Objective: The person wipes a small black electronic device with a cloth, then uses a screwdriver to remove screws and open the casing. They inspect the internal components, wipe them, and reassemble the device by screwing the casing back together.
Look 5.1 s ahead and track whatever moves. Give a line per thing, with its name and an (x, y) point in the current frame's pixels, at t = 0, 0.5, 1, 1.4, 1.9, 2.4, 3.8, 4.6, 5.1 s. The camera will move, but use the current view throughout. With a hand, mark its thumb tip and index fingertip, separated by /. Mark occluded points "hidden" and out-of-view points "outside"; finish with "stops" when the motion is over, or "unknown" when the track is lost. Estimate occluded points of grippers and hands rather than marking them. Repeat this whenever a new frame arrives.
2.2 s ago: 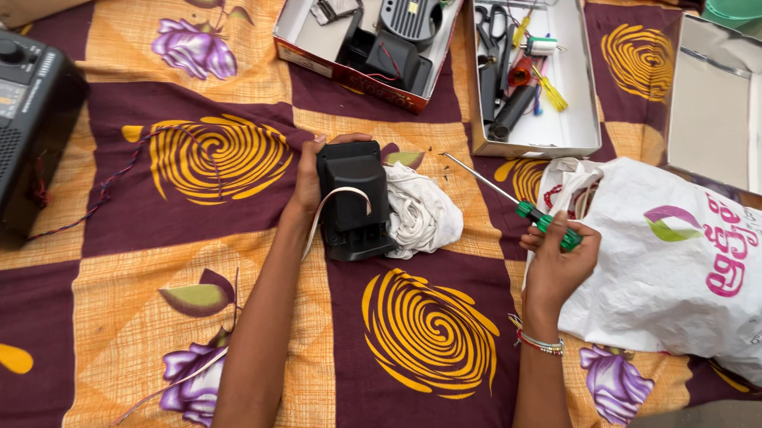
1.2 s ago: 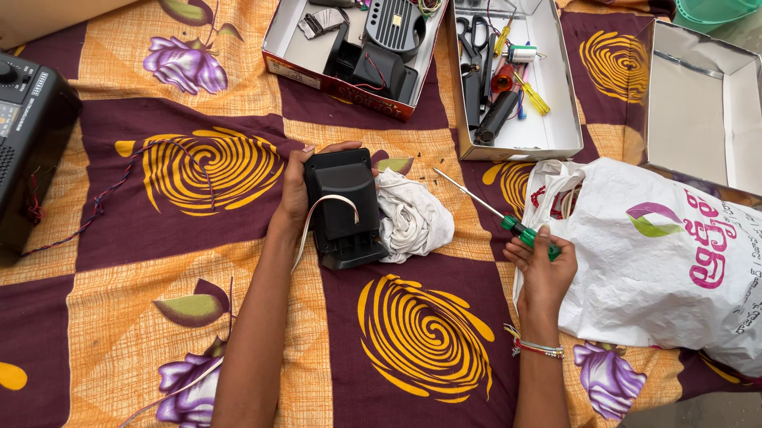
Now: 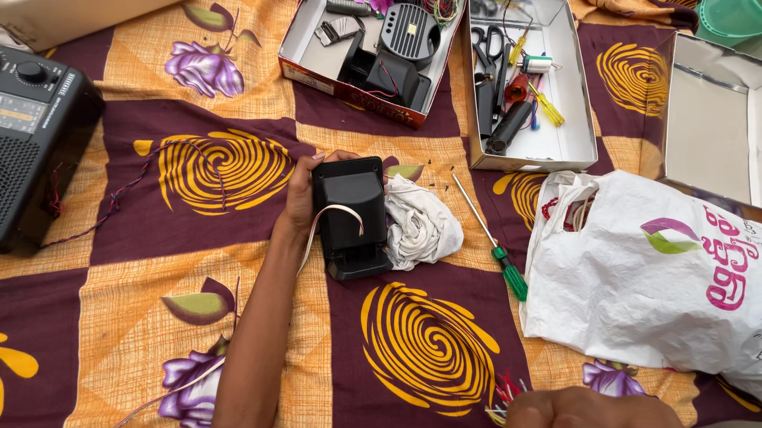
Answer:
black rear speaker casing with white cord: (352, 216) (345, 220) (320, 217) (365, 204) (316, 223) stops
black front panel with speaker driver: hidden hidden (295, 200) (221, 190) (213, 201) (230, 208) (187, 198) (232, 225) (225, 212)
white cloth: (421, 225) (421, 225) (421, 225) (421, 225) (399, 227) (273, 307) (229, 242) (206, 192) (216, 175)
left hand: (319, 155)/(358, 162) (313, 149)/(353, 157) (276, 121)/(335, 131) (170, 101)/(258, 114) (166, 124)/(251, 127) (182, 132)/(250, 135) (176, 146)/(250, 128) (212, 147)/(256, 138) (215, 141)/(262, 143)
right hand: (508, 421)/(501, 406) (484, 408)/(493, 398) (320, 220)/(362, 159) (404, 185)/(380, 171) (414, 255)/(400, 211) (289, 315)/(296, 288) (265, 248)/(250, 226) (249, 151)/(250, 130) (260, 180)/(240, 166)

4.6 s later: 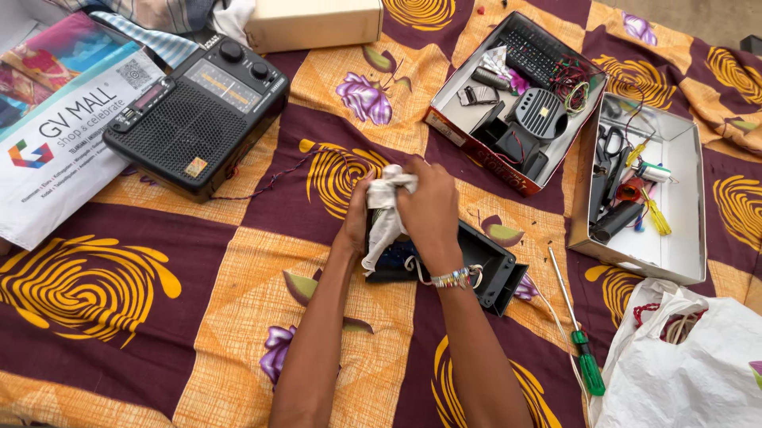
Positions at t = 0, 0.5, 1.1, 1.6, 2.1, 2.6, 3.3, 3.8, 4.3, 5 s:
black rear speaker casing with white cord: (486, 266) (486, 266) (486, 266) (486, 266) (486, 266) (486, 266) (486, 266) (498, 255) stops
black front panel with speaker driver: (392, 244) (392, 232) (401, 228) (403, 219) (399, 220) (402, 214) (411, 216) stops
white cloth: (385, 212) (394, 201) (423, 218) (381, 257) (380, 228) (395, 225) (538, 272) (465, 259) (477, 256) (492, 274)
left hand: (369, 175)/(402, 177) (374, 171)/(406, 182) (373, 172)/(424, 182) (363, 174)/(417, 183) (367, 176)/(414, 184) (367, 172)/(415, 178) (425, 212)/(419, 183) (452, 227)/(463, 218) (452, 223)/(460, 216) (456, 222)/(461, 215)
right hand: (407, 187)/(414, 171) (406, 212)/(395, 197) (420, 235)/(424, 213) (378, 282)/(382, 257) (402, 250)/(400, 219) (394, 250)/(398, 220) (586, 264)/(572, 253) (466, 280)/(465, 241) (466, 276)/(463, 244) (484, 300)/(493, 270)

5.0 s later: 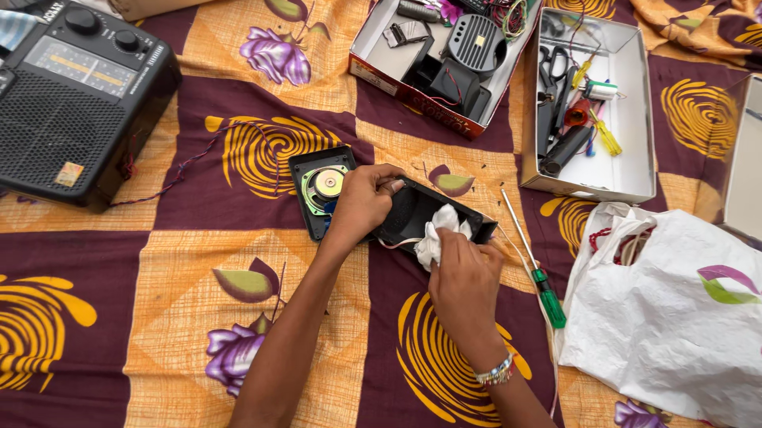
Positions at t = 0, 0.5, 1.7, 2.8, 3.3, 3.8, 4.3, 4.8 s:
black rear speaker casing with white cord: (433, 221) (437, 228) (374, 206) (389, 191) (373, 188) (367, 189) (361, 191) (350, 191)
black front panel with speaker driver: (324, 190) (324, 190) (339, 202) (368, 184) (358, 184) (357, 184) hidden hidden
white cloth: (441, 234) (396, 333) (420, 299) stops
left hand: (399, 184)/(403, 175) (399, 180)/(404, 172) (321, 172)/(301, 159) (368, 159)/(382, 141) (365, 160)/(384, 150) (366, 161)/(383, 143) (367, 162)/(382, 145) (371, 167)/(379, 154)
right hand: (436, 262)/(442, 230) (407, 332)/(404, 314) (400, 180)/(407, 145) (396, 194)/(426, 159) (380, 189)/(414, 160) (387, 184)/(418, 153) (379, 187)/(409, 157) (391, 245)/(409, 168)

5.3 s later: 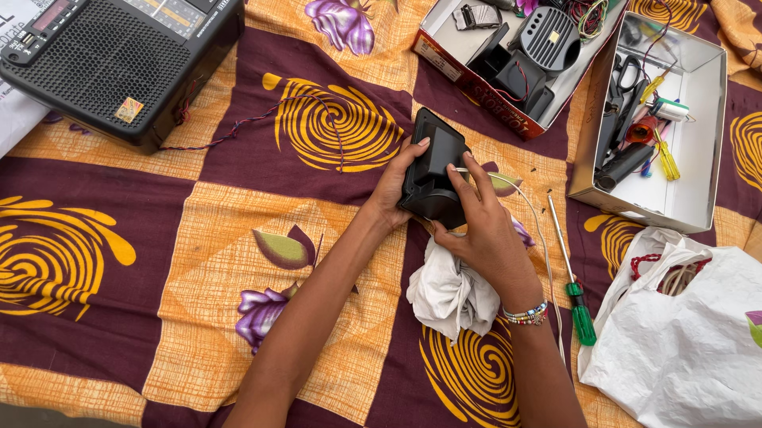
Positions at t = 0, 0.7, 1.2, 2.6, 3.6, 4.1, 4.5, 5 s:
green-handled screwdriver: (571, 283) (571, 283) (571, 283) (595, 275) (603, 279) (575, 253) (532, 216) (528, 218)
black rear speaker casing with white cord: (437, 168) (439, 158) (442, 165) (420, 155) (429, 164) (439, 166) stops
left hand: (423, 140)/(435, 136) (421, 138)/(444, 141) (439, 179)/(440, 140) (415, 168)/(417, 133) (424, 180)/(430, 149) (436, 178)/(438, 145) (437, 173)/(442, 145) (436, 170)/(440, 146)
right hand: (433, 230)/(449, 169) (423, 218)/(430, 176) (431, 240)/(428, 203) (583, 256)/(594, 245) (596, 276)/(602, 268) (576, 259)/(572, 245) (528, 223)/(525, 210) (523, 222)/(522, 208)

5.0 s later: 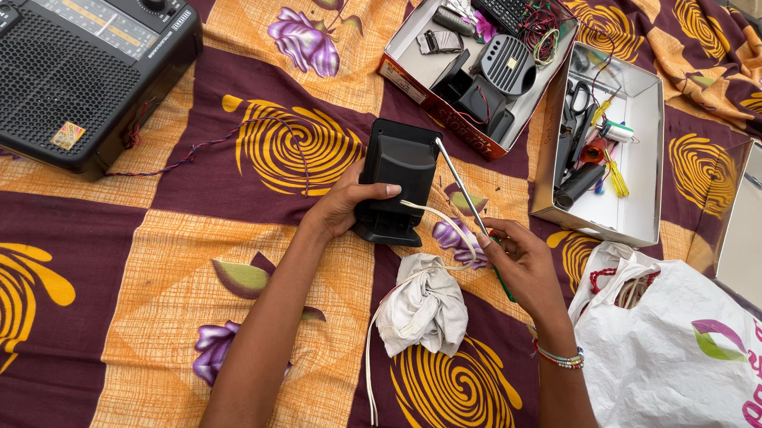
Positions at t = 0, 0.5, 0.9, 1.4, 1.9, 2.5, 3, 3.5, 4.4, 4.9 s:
green-handled screwdriver: (486, 233) (483, 235) (487, 227) (495, 230) (490, 230) (491, 231) (495, 233) (494, 249) (520, 266) (461, 307)
black rear speaker casing with white cord: (399, 182) (399, 182) (399, 184) (398, 184) (399, 184) (398, 185) (399, 187) (400, 187) (399, 189) (345, 177)
left hand: (393, 190)/(398, 164) (392, 190)/(399, 163) (392, 195)/(400, 167) (391, 194)/(399, 168) (389, 193)/(398, 166) (389, 193)/(398, 168) (389, 195)/(397, 170) (393, 196)/(401, 168) (393, 199)/(399, 168) (325, 167)/(332, 129)
right hand: (481, 239)/(480, 225) (479, 241)/(477, 227) (495, 219)/(475, 216) (501, 231)/(488, 219) (495, 234)/(484, 221) (503, 230)/(483, 223) (512, 223)/(488, 218) (497, 280)/(498, 242) (528, 288)/(523, 257) (488, 303)/(487, 304)

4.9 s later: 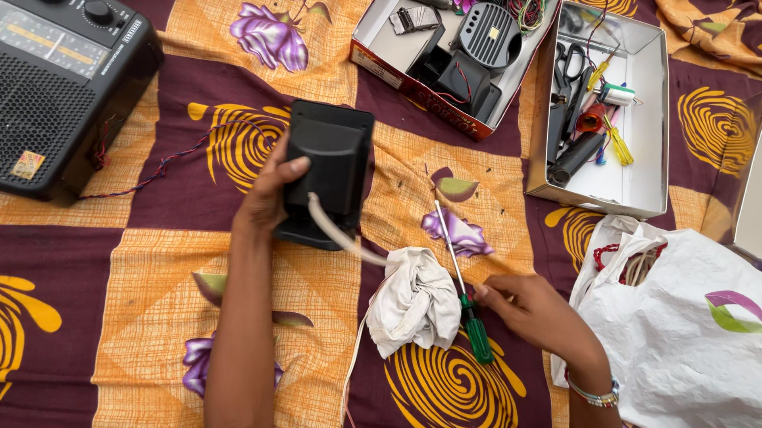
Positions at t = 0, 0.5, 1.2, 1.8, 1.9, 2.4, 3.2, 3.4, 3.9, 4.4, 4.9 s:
black rear speaker casing with white cord: (325, 174) (346, 189) stops
tiny dark screw: hidden hidden (424, 163) (390, 157) (391, 157) (392, 161) (400, 163) (399, 163) hidden hidden hidden
left hand: (301, 166)/(308, 124) (332, 185)/(327, 137) (343, 182)/(341, 139) (343, 182)/(342, 140) (343, 184)/(343, 142) (346, 185)/(344, 141) (349, 192)/(346, 143) (348, 191)/(345, 142) (346, 187)/(342, 140) (341, 187)/(339, 138) (340, 187)/(339, 139)
right hand: (484, 289)/(484, 290) (403, 189)/(406, 186) (420, 167)/(420, 161) (390, 161)/(390, 148) (393, 165)/(392, 152) (395, 167)/(394, 156) (401, 165)/(410, 149) (397, 166)/(408, 149) (404, 171)/(404, 149) (388, 219)/(386, 209) (392, 211)/(385, 208)

